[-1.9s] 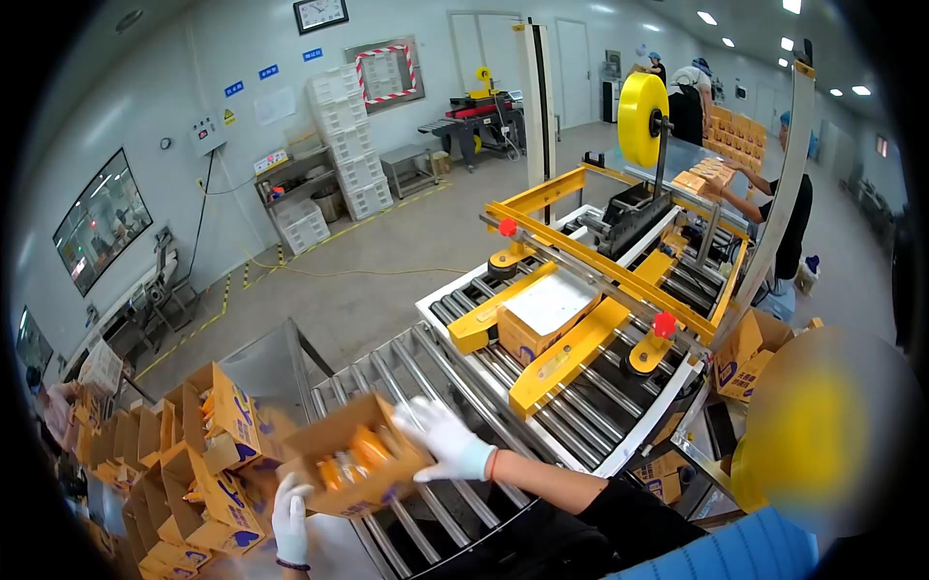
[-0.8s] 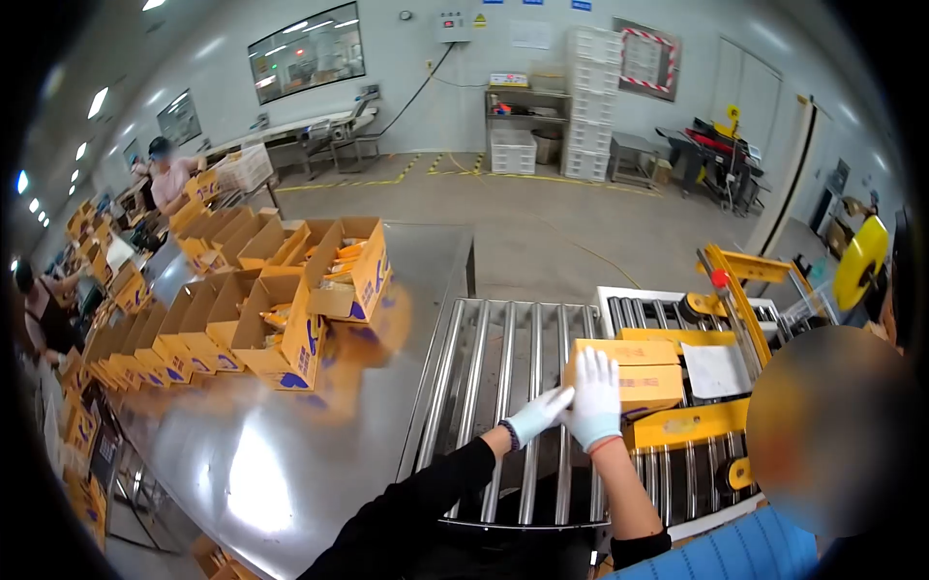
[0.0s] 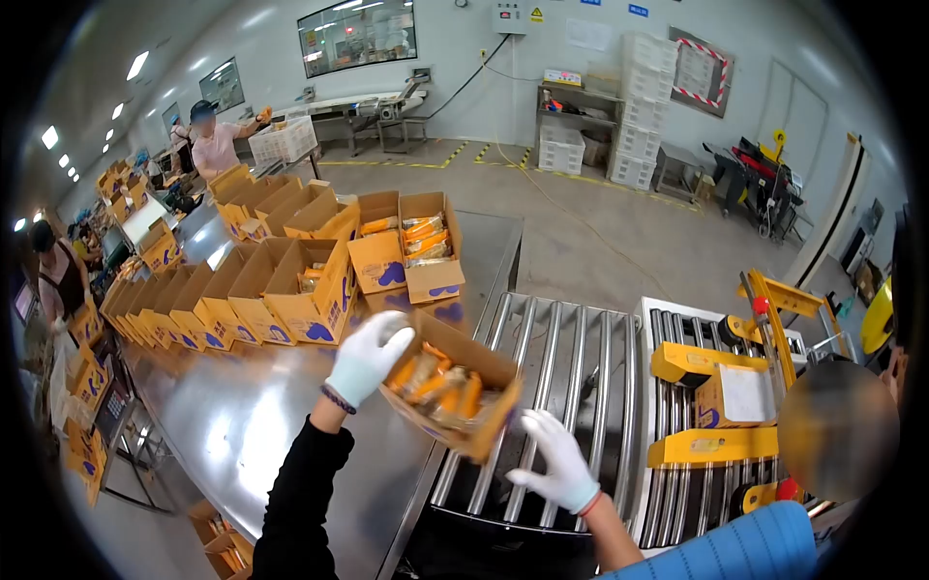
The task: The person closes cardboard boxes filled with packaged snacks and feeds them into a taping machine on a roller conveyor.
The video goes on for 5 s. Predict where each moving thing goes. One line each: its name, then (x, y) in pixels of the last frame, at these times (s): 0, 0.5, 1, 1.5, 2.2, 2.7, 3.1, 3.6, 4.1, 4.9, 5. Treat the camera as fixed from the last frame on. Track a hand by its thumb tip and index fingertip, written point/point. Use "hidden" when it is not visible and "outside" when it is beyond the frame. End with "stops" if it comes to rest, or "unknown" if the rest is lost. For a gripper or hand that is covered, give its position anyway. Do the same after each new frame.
orange cardboard snack box: (447, 386) (475, 405) (581, 384) (703, 374) hidden hidden hidden hidden hidden hidden hidden
orange cardboard snack box: (431, 246) (431, 246) (431, 246) (478, 249) (616, 414) (569, 410) (634, 408) (652, 408) (688, 391) (742, 400) (742, 400)
orange cardboard snack box: (377, 244) (377, 244) (377, 244) (377, 244) (377, 244) (377, 244) (377, 244) (377, 244) (377, 244) (517, 309) (579, 369)
left hand: (410, 341)/(411, 337) (472, 394)/(466, 378) (555, 355)/(540, 343) (429, 281)/(439, 264) (505, 387)/(502, 372) (515, 360)/(510, 354) (546, 357)/(566, 338) (586, 408)/(599, 374) (673, 408)/(670, 369) (494, 303)/(487, 294) (526, 318)/(521, 321)
right hand: (519, 466)/(532, 419) (513, 420)/(525, 359) (584, 428)/(612, 376) (660, 395)/(665, 375) (548, 456)/(550, 431) (552, 456)/(572, 409) (593, 427)/(612, 393) (745, 421)/(748, 428) (755, 431)/(748, 435) (750, 441)/(743, 441) (692, 459)/(687, 457)

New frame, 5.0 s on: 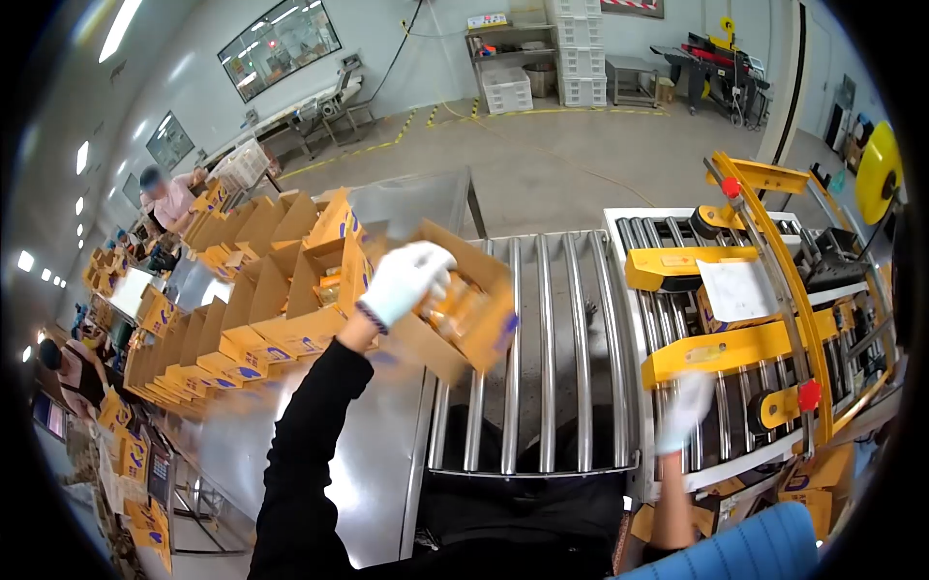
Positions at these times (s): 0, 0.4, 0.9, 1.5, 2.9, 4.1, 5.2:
orange cardboard snack box: (447, 302) (522, 356) (526, 345) (656, 303) (635, 301) hidden hidden
orange cardboard snack box: (327, 297) (327, 297) (327, 297) (327, 297) (327, 297) (386, 382) (651, 339)
orange cardboard snack box: (279, 306) (279, 306) (279, 306) (279, 306) (279, 306) (279, 306) (378, 368)
left hand: (445, 263)/(447, 267) (486, 397)/(486, 362) (505, 340)/(481, 297) (493, 318)/(480, 294) (593, 349)/(587, 325) (390, 341)/(394, 331) (350, 392)/(359, 384)
right hand: (686, 375)/(682, 373) (518, 440)/(514, 394) (554, 354)/(575, 285) (618, 323)/(624, 276) (590, 328)/(603, 277) (460, 427)/(445, 367) (448, 401)/(436, 365)

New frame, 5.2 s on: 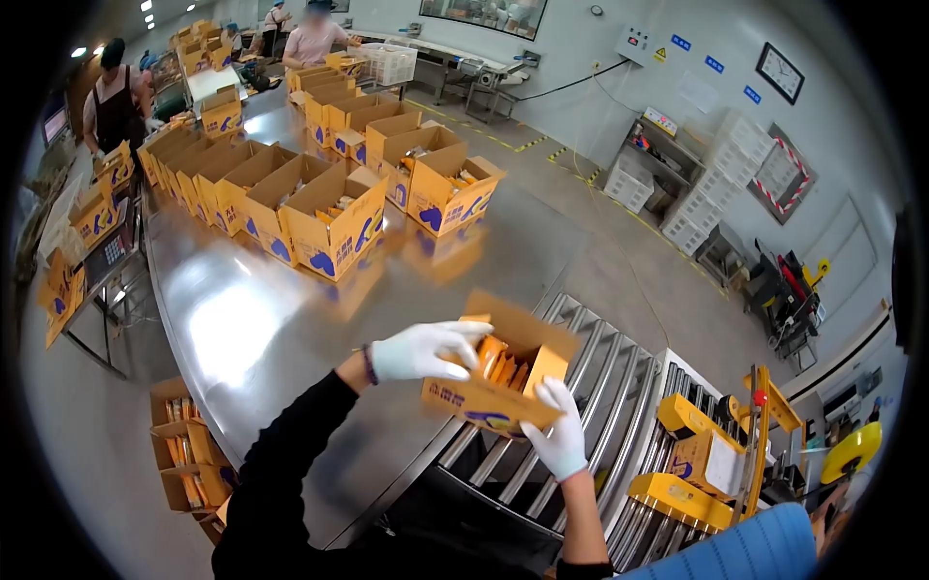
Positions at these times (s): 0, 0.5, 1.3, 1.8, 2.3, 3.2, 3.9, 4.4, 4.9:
orange cardboard snack box: (498, 365) (554, 393) (700, 439) (736, 472) hidden hidden hidden hidden hidden
orange cardboard snack box: (337, 219) (337, 219) (348, 216) (429, 332) (573, 462) (684, 442) (726, 474) hidden hidden
orange cardboard snack box: (454, 193) (454, 193) (454, 193) (454, 193) (454, 193) (454, 193) (541, 372) (598, 414) (595, 419)
left hand: (466, 372)/(472, 368) (499, 342)/(483, 336) (351, 228)/(345, 209) (426, 295)/(408, 292) (474, 380)/(464, 363) (635, 402)/(631, 389) (611, 326)/(596, 330) (564, 435)/(568, 409) (556, 382)/(547, 373)
right hand: (524, 425)/(537, 391) (529, 429)/(560, 384) (662, 440)/(665, 428) (514, 479)/(531, 444) (510, 453)/(512, 434) (617, 443)/(662, 407) (615, 482)/(649, 452) (603, 465)/(593, 462) (566, 465)/(600, 418)

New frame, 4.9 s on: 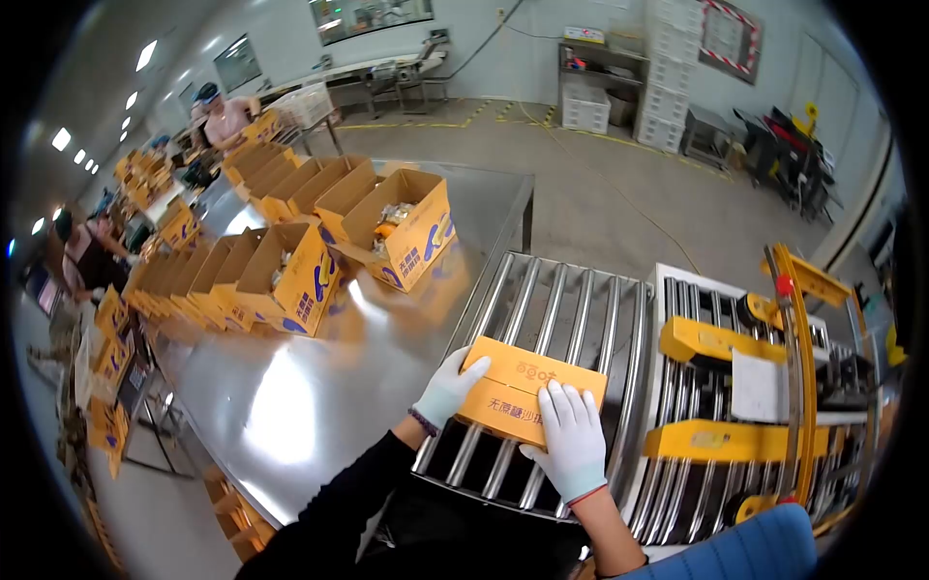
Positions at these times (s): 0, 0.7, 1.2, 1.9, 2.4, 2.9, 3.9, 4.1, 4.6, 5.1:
orange cardboard snack box: (528, 394) (675, 374) (732, 396) hidden hidden hidden hidden hidden hidden hidden
orange cardboard snack box: (399, 229) (399, 229) (425, 250) (448, 363) (647, 373) (671, 409) hidden hidden hidden hidden
orange cardboard snack box: (290, 278) (290, 278) (290, 278) (290, 278) (290, 278) (362, 329) (629, 362) (674, 370) (727, 388) hidden
orange cardboard snack box: (348, 207) (348, 207) (348, 207) (348, 207) (348, 207) (348, 207) (348, 207) (348, 207) (404, 253) (450, 359)
left hand: (487, 360)/(488, 350) (584, 384)/(582, 362) (408, 286)/(398, 290) (441, 325)/(424, 303) (542, 376)/(540, 367) (337, 289)/(331, 273) (593, 340)/(587, 333) (522, 294)/(510, 279) (382, 294)/(373, 296) (458, 328)/(447, 318)
right hand: (531, 448)/(546, 388) (637, 387)/(675, 346) (546, 409)/(584, 367) (482, 408)/(505, 343) (624, 375)/(660, 330) (441, 414)/(448, 361) (592, 382)/(624, 330) (645, 371)/(667, 332) (544, 386)/(567, 354) (497, 386)/(507, 326)

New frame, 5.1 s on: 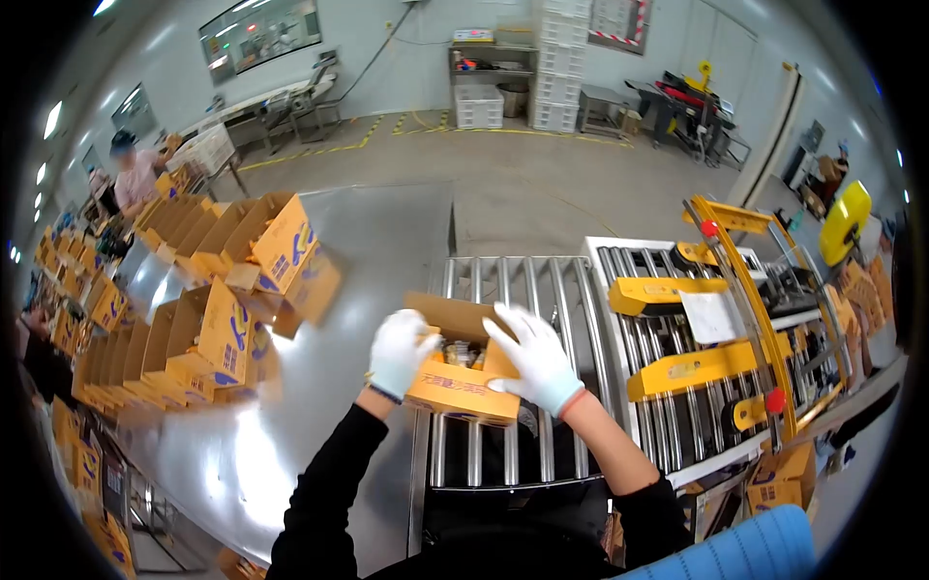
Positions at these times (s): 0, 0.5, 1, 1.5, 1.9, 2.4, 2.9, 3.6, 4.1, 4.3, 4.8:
orange cardboard snack box: (464, 362) (567, 340) (657, 325) (694, 330) hidden hidden hidden hidden hidden hidden hidden
orange cardboard snack box: (211, 336) (211, 336) (211, 336) (330, 401) (392, 413) (410, 421) (647, 318) (717, 322) hidden hidden hidden
orange cardboard snack box: (273, 244) (273, 244) (273, 244) (273, 244) (273, 244) (273, 244) (273, 244) (419, 364) (426, 368) (443, 374) (648, 327)
left hand: (435, 339)/(422, 332) (510, 311)/(500, 294) (326, 318)/(315, 301) (301, 351)/(300, 343) (357, 429)/(340, 399) (349, 403)/(342, 390) (537, 359)/(518, 326) (378, 333)/(369, 322) (402, 350)/(384, 337) (408, 346)/(403, 336) (574, 350)/(571, 332)
right hand: (494, 379)/(490, 322) (562, 375)/(582, 320) (636, 341)/(643, 303) (467, 453)/(458, 410) (424, 456)/(411, 438) (440, 463)/(427, 408) (594, 342)/(616, 293) (484, 429)/(478, 386) (473, 389)/(478, 327) (484, 428)/(484, 378) (616, 380)/(635, 342)

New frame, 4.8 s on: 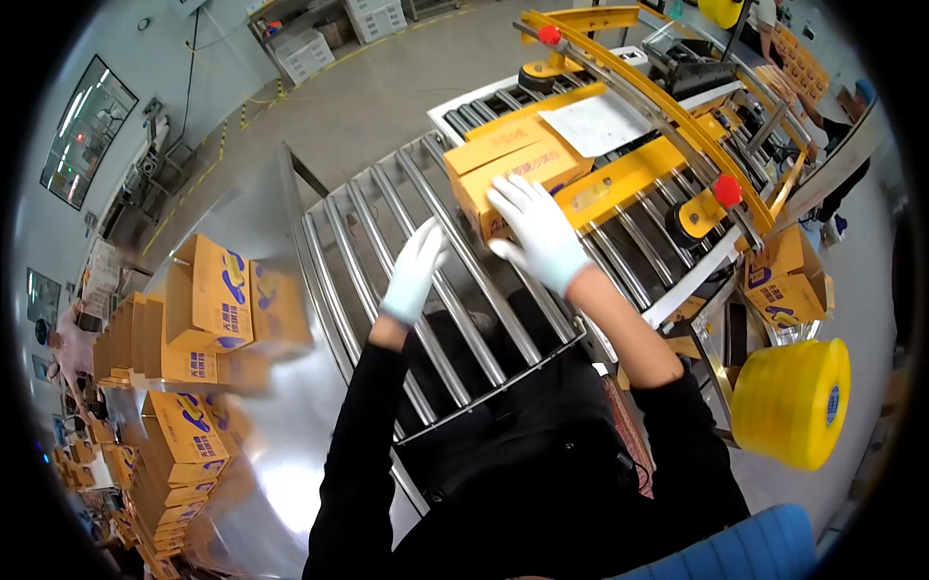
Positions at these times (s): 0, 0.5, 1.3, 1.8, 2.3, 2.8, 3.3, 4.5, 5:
orange cardboard snack box: (514, 170) (567, 144) hidden hidden hidden hidden hidden hidden hidden
orange cardboard snack box: (183, 435) (183, 435) (183, 435) (183, 435) (183, 435) (183, 435) (183, 435) (291, 396) (353, 337)
left hand: (434, 240)/(429, 221) (431, 487)/(383, 476) (445, 522)/(406, 513) (438, 519)/(406, 514) (434, 535)/(410, 524) (436, 540)/(415, 530) (440, 541)/(420, 528) (234, 381)/(227, 367) (312, 366)/(290, 349)
right hand: (503, 248)/(497, 196) (602, 312)/(599, 294) (600, 311)/(590, 300) (577, 333)/(572, 321) (587, 336)/(581, 331) (591, 335)/(580, 331) (590, 338)/(584, 334) (616, 379)/(609, 368) (382, 368)/(353, 346)

